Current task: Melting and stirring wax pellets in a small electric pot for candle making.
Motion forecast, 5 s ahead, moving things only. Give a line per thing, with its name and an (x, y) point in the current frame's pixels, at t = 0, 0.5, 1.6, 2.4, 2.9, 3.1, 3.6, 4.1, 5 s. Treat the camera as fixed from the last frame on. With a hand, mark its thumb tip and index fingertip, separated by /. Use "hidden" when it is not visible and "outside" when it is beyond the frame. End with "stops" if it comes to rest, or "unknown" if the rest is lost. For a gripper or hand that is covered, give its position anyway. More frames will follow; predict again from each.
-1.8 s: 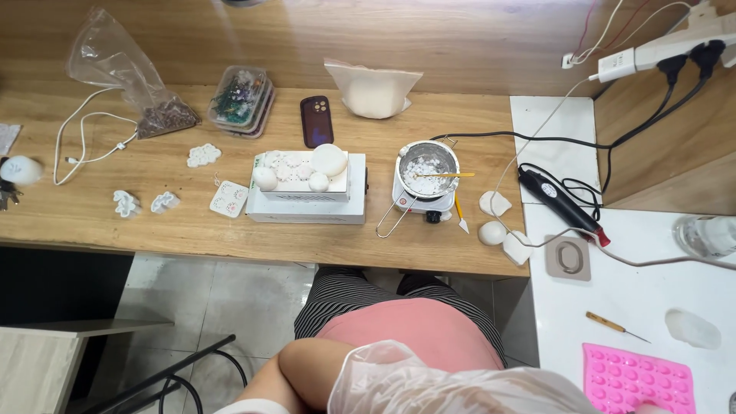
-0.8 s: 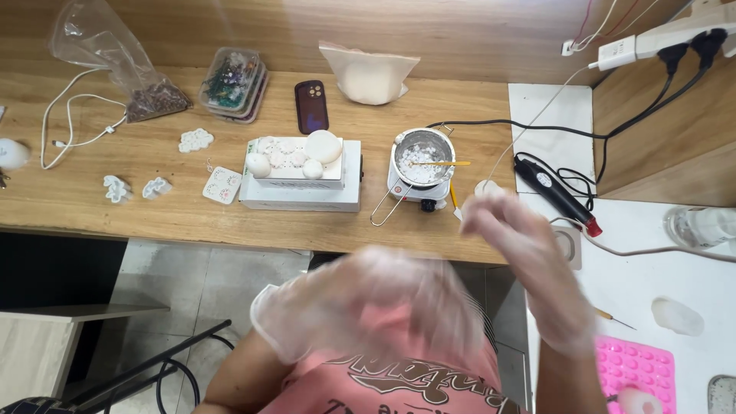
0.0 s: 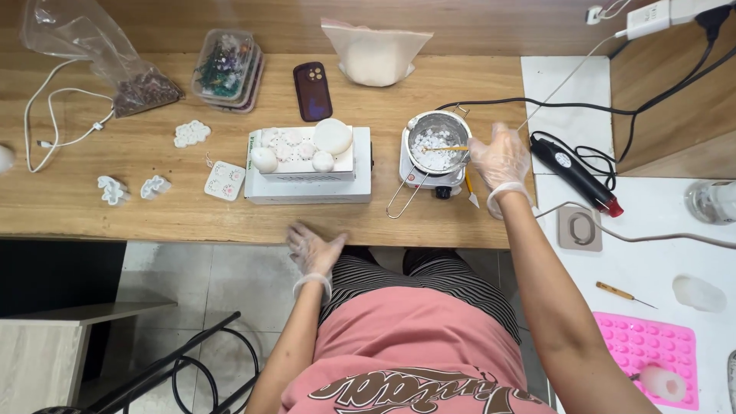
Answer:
gold metal stirring spoon: (451, 148) (453, 155) (437, 158) (449, 147) (439, 152) (461, 162) (452, 156) (449, 158) (454, 143)
left hand: (346, 233)/(300, 221) (367, 232)/(299, 222) (369, 235)/(301, 224) (369, 233)/(300, 223) (369, 234)/(300, 224) (368, 235)/(302, 224) (368, 234)/(301, 224) (368, 234)/(300, 224) (378, 217)/(346, 212)
right hand: (475, 139)/(490, 136) (459, 155)/(455, 153) (453, 155)/(446, 153) (466, 151)/(456, 150) (458, 151)/(447, 149) (465, 143)/(455, 142) (466, 148)/(457, 151) (461, 152)/(454, 152) (473, 144)/(462, 145)

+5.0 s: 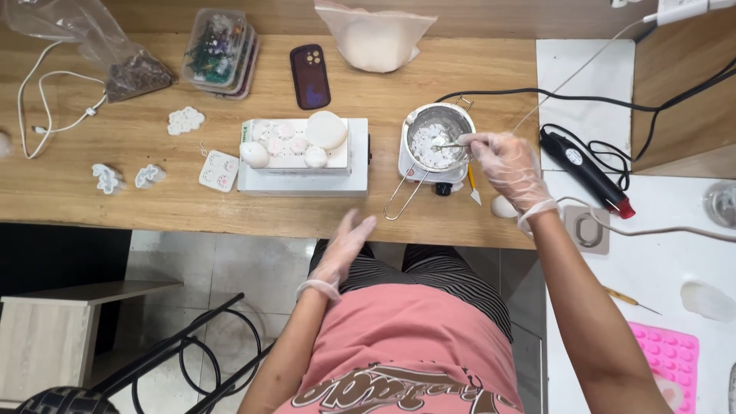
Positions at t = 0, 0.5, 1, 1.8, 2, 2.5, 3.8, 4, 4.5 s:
gold metal stirring spoon: (453, 145) (467, 116) (475, 125) (448, 162) (465, 148) (443, 134) (451, 109) stops
left hand: (372, 218)/(341, 210) (422, 197)/(400, 162) (417, 189)/(404, 163) (417, 189)/(403, 162) (417, 189)/(404, 161) (407, 185)/(397, 158) stops
right hand: (474, 145)/(463, 146) (478, 123)/(470, 121) (484, 118)/(480, 124) (454, 163)/(444, 158) (470, 141)/(462, 140) (457, 114)/(451, 126) (467, 97)/(463, 105) (466, 101)/(460, 109) (462, 102)/(455, 109)

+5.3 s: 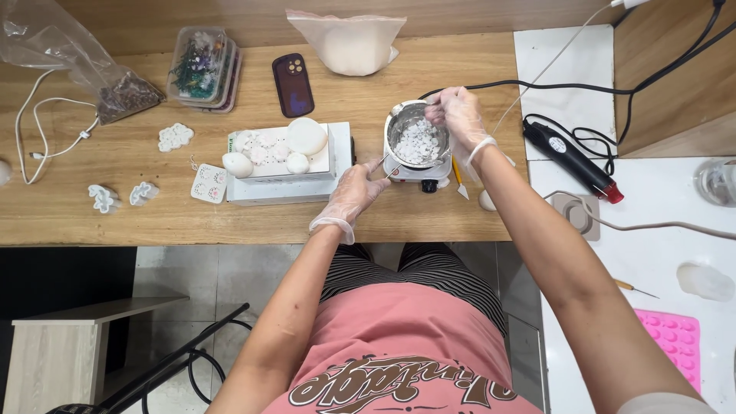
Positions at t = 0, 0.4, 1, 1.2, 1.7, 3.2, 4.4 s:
gold metal stirring spoon: (423, 107) (424, 117) (424, 141) (428, 130) (438, 150) (455, 145) (449, 155)
right hand: (439, 95)/(430, 104) (430, 107)/(425, 119) (438, 131)/(431, 141) (434, 129)/(429, 130) (439, 122)/(441, 142) (464, 145)/(465, 146) (457, 136)/(457, 139)

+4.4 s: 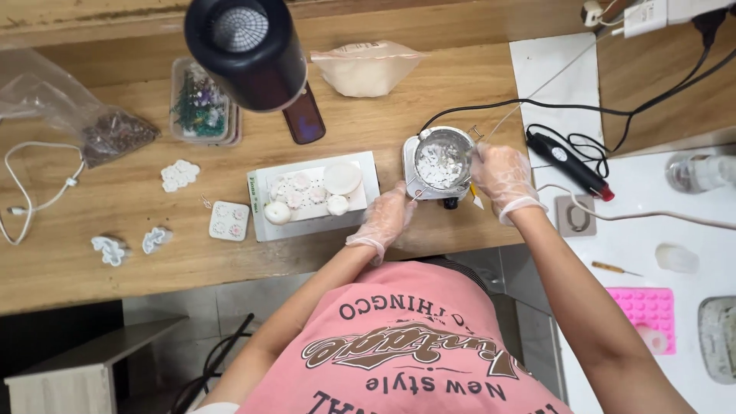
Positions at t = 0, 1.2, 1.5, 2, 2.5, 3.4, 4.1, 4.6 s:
gold metal stirring spoon: (467, 175) (475, 164) (476, 160) (466, 173) (471, 164) (461, 159) (467, 169) (469, 165)
right hand: (475, 158)/(472, 159) (485, 155)/(482, 159) (485, 156)/(491, 163) (476, 167)/(477, 169) (480, 154)/(482, 158) (472, 160)/(466, 161) (476, 169)/(473, 167) (480, 154)/(481, 157)

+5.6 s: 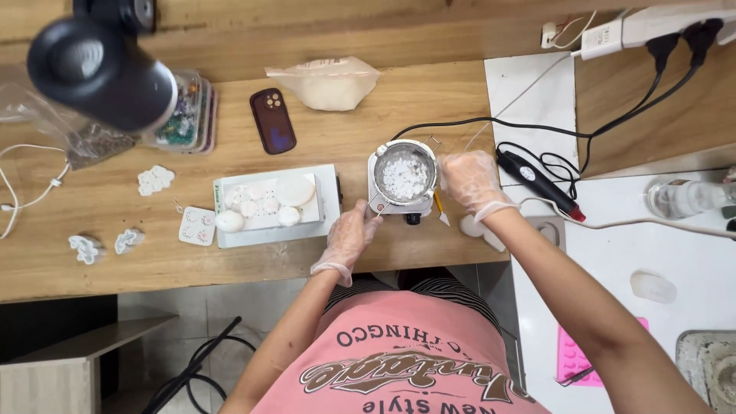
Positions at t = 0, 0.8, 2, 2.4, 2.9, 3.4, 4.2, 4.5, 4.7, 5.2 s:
gold metal stirring spoon: (435, 173) (440, 173) (436, 165) (434, 146) (421, 154) (422, 151) (437, 145) (426, 172) (433, 176) (434, 159)
right hand: (448, 170)/(447, 174) (449, 169)/(453, 176) (446, 161)/(447, 161) (448, 158)/(442, 160) (434, 167)/(434, 171) (439, 162)/(432, 165) (449, 153)/(450, 159) (446, 179)/(438, 176) (443, 177)/(436, 176) (444, 168)/(436, 166)

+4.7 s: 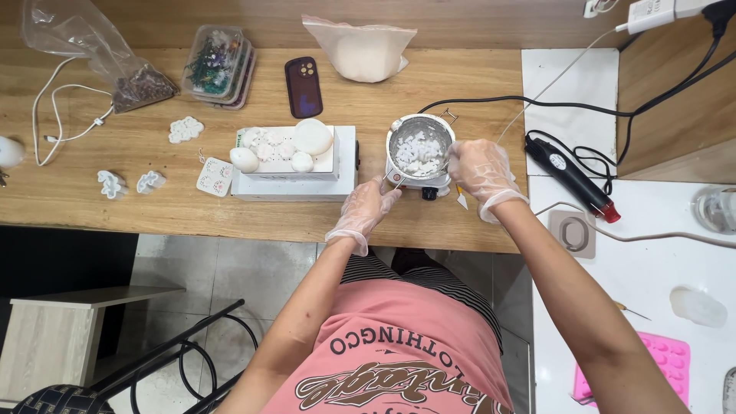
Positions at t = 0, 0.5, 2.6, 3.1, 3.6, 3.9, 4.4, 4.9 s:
gold metal stirring spoon: (446, 162) (449, 145) (455, 140) stops
long white charger cable: (543, 210) (543, 210) hidden (623, 140) (637, 153) (628, 155) (571, 169) (571, 169)
left hand: (398, 193)/(385, 190) (398, 194)/(384, 193) (395, 212)/(378, 189) (389, 218)/(376, 198) (386, 221)/(373, 201) (388, 219)/(373, 198) (381, 221)/(366, 198) (377, 218)/(360, 184)

